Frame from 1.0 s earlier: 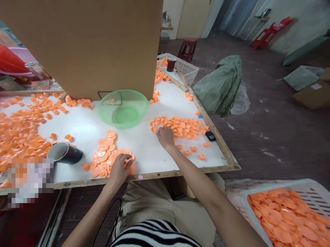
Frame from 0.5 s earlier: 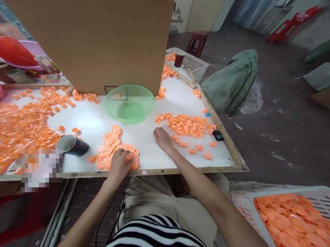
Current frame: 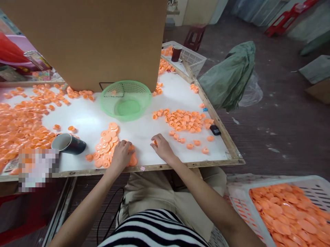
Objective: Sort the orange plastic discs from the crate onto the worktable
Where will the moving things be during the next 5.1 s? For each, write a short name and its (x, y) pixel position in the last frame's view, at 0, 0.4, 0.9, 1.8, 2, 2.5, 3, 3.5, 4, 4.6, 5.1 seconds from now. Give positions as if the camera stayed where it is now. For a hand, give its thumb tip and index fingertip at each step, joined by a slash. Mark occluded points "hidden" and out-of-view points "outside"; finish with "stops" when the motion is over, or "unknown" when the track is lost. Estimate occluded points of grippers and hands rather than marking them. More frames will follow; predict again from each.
small orange plastic cap: (155, 143) (153, 142) (155, 144) (159, 144) (156, 144) (159, 146) (160, 147) (166, 149) hidden hidden hidden
flat orange plastic disc: hidden (137, 151) (140, 149) (142, 143) (155, 141) (159, 143) (160, 143) (167, 146) hidden hidden hidden
flat orange plastic disc: hidden hidden hidden (151, 158) (151, 158) (151, 158) (151, 158) (151, 158) (152, 156) (152, 149) (157, 145)
left hand: (133, 150)/(133, 146) (138, 153)/(141, 147) (139, 151)/(142, 148) (141, 141)/(141, 144) (155, 140)/(155, 142) (161, 142)/(159, 143) (160, 145)/(158, 143) (161, 145)/(160, 143) (150, 157)/(152, 154) (149, 151)/(156, 147) (156, 144)/(157, 145)
right hand: (152, 144)/(151, 141) (152, 143)/(151, 141) (155, 144)/(154, 142) (161, 140)/(159, 140) (156, 140)/(157, 141) (159, 143)/(161, 143) (157, 144)/(160, 143) (167, 143)/(169, 144) (231, 162)/(228, 160) (163, 143)/(161, 143) (160, 143)/(161, 145)

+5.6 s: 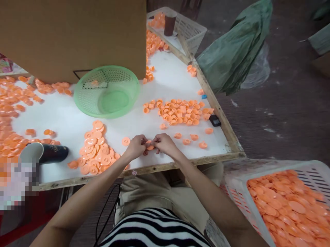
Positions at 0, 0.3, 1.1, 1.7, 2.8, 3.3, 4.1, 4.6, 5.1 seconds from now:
flat orange plastic disc: (150, 143) (150, 143) outside hidden hidden hidden hidden hidden hidden
flat orange plastic disc: (126, 141) (126, 141) (124, 141) (127, 146) (145, 147) (145, 149) hidden hidden hidden
small orange plastic cap: hidden hidden hidden (159, 127) (144, 153) (145, 153) hidden hidden hidden
flat orange plastic disc: hidden hidden hidden hidden hidden hidden hidden (122, 161) (136, 154)
small orange plastic cap: hidden hidden hidden hidden (177, 136) (177, 136) (177, 136) (177, 137) (154, 146)
left hand: (151, 145)/(148, 145) (153, 145)/(148, 144) (131, 142)/(129, 136) (126, 147)/(126, 147) (145, 148)/(141, 150) (147, 148)/(142, 149) (135, 151)/(133, 148) (122, 166)/(123, 158) (133, 158)/(131, 157)
right hand: (151, 144)/(153, 146) (151, 145)/(153, 145) (313, 191)/(311, 193) (161, 129)/(157, 124) (145, 150)/(147, 149) (142, 147)/(146, 148) (308, 196)/(312, 195) (178, 138)/(175, 134) (156, 147)/(154, 145)

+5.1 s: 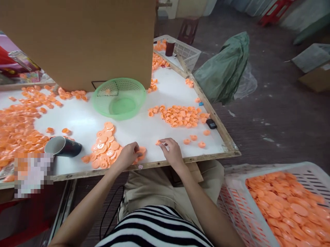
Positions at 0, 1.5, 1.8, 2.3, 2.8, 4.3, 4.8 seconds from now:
flat orange plastic disc: (142, 150) (161, 142) (161, 142) hidden hidden hidden hidden
flat orange plastic disc: hidden hidden hidden hidden (151, 149) (163, 145) (167, 146)
small orange plastic cap: (187, 141) (187, 141) (187, 141) (187, 141) (187, 141) (165, 147) (167, 150)
left hand: (140, 153)/(138, 152) (162, 143)/(159, 143) (161, 145)/(159, 143) (168, 148)/(164, 145) (143, 153)/(144, 148) (164, 144)/(164, 143) (168, 147)/(168, 146)

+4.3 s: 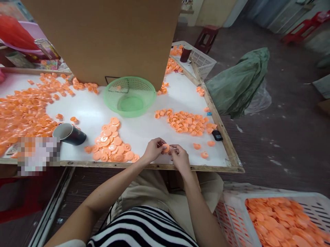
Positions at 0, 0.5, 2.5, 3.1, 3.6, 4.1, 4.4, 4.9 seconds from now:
flat orange plastic disc: (166, 148) (169, 150) (207, 156) hidden hidden hidden hidden hidden
flat orange plastic disc: hidden hidden hidden (153, 148) (160, 149) (165, 150) (169, 155) (171, 154)
small orange plastic cap: (205, 155) (205, 155) hidden hidden (198, 151) (169, 155) (169, 159) (170, 159)
left hand: (166, 147)/(166, 146) (170, 150)/(170, 150) (163, 147)/(162, 145) (152, 153)/(153, 145) (158, 148)/(160, 148) (166, 149)/(165, 149) (168, 153)/(168, 154) (168, 154)/(170, 154)
right hand: (170, 146)/(169, 147) (168, 148)/(170, 148) (199, 154)/(197, 152) (203, 154)/(202, 153) (198, 151)/(198, 148) (173, 149)/(171, 150) (173, 151)/(171, 153) (173, 157)/(171, 155)

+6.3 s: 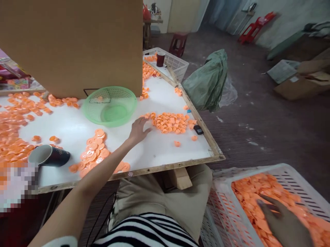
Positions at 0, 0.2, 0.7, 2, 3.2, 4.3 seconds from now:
bunch of small orange caps: (149, 116) (155, 119) (151, 141) (147, 145) hidden hidden
small orange plastic cap: hidden hidden (172, 160) (161, 153) hidden hidden
left hand: (150, 129)/(149, 121) (159, 122)/(158, 113) (149, 141)/(149, 131) (143, 157)/(145, 155) (146, 153)/(148, 149) (138, 152)/(143, 151)

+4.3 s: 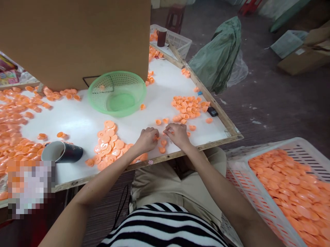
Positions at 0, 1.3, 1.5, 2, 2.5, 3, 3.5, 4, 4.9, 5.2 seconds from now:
small orange plastic cap: (143, 106) (142, 105) (146, 110) (155, 122) hidden hidden hidden hidden hidden hidden
small orange plastic cap: hidden hidden hidden hidden (186, 123) (187, 116) (192, 119) (197, 123) hidden hidden
left hand: (154, 139)/(158, 137) (152, 114)/(156, 110) (146, 113)/(152, 110) (152, 115)/(157, 115) (176, 120)/(179, 115) (167, 112)/(168, 110) (170, 118)/(171, 116) (174, 118)/(176, 119) (167, 118)/(173, 117) (181, 116)/(178, 116)
right hand: (165, 129)/(166, 130) (178, 118)/(176, 115) (194, 122)/(193, 120) (188, 120)/(187, 119) (183, 123)/(182, 122) (184, 118)/(183, 114) (188, 119)/(187, 116) (195, 122)/(196, 121) (187, 118)/(184, 112) (189, 120)/(186, 116)

